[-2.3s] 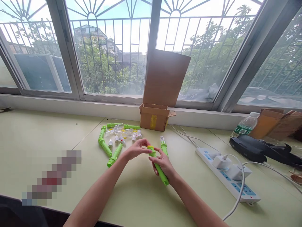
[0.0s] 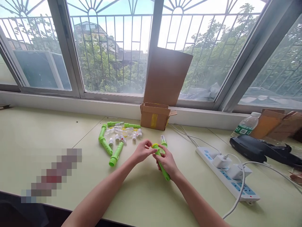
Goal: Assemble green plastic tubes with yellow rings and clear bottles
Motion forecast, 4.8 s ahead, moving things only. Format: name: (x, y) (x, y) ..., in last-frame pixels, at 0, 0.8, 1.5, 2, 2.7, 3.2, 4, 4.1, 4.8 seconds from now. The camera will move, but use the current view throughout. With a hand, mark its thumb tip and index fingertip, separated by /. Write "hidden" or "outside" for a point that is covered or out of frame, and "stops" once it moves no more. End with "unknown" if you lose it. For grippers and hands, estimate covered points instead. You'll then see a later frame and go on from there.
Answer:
right hand: (154, 154)/(157, 145) (156, 154)/(157, 144) (157, 157)/(157, 146) (158, 156)/(158, 145) (158, 156)/(158, 145) (156, 159)/(156, 145) (158, 159)/(155, 146) (158, 159)/(155, 146) (154, 156)/(155, 145)

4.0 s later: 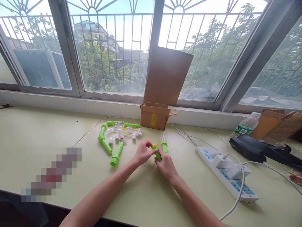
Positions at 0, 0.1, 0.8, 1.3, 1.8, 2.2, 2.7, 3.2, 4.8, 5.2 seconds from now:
right hand: (158, 159)/(155, 145) (158, 159)/(155, 145) (154, 155)/(155, 145) (154, 155)/(155, 145) (155, 155)/(153, 150) (156, 156)/(154, 148) (154, 155)/(152, 155) (156, 155)/(154, 155) (154, 154)/(153, 148) (153, 153)/(153, 147)

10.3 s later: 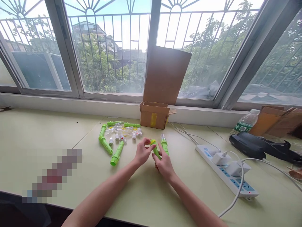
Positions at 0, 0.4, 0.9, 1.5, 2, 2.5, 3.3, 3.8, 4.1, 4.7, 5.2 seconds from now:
right hand: (154, 153)/(157, 143) (153, 154)/(155, 143) (153, 153)/(151, 151) (153, 155)/(152, 145) (155, 156)/(152, 145) unknown

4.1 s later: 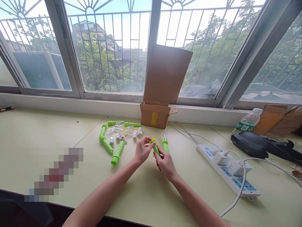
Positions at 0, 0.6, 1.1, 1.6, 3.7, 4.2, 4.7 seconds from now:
right hand: (154, 152)/(153, 145) (154, 152)/(153, 146) (154, 151)/(153, 154) (155, 154)/(152, 149) unknown

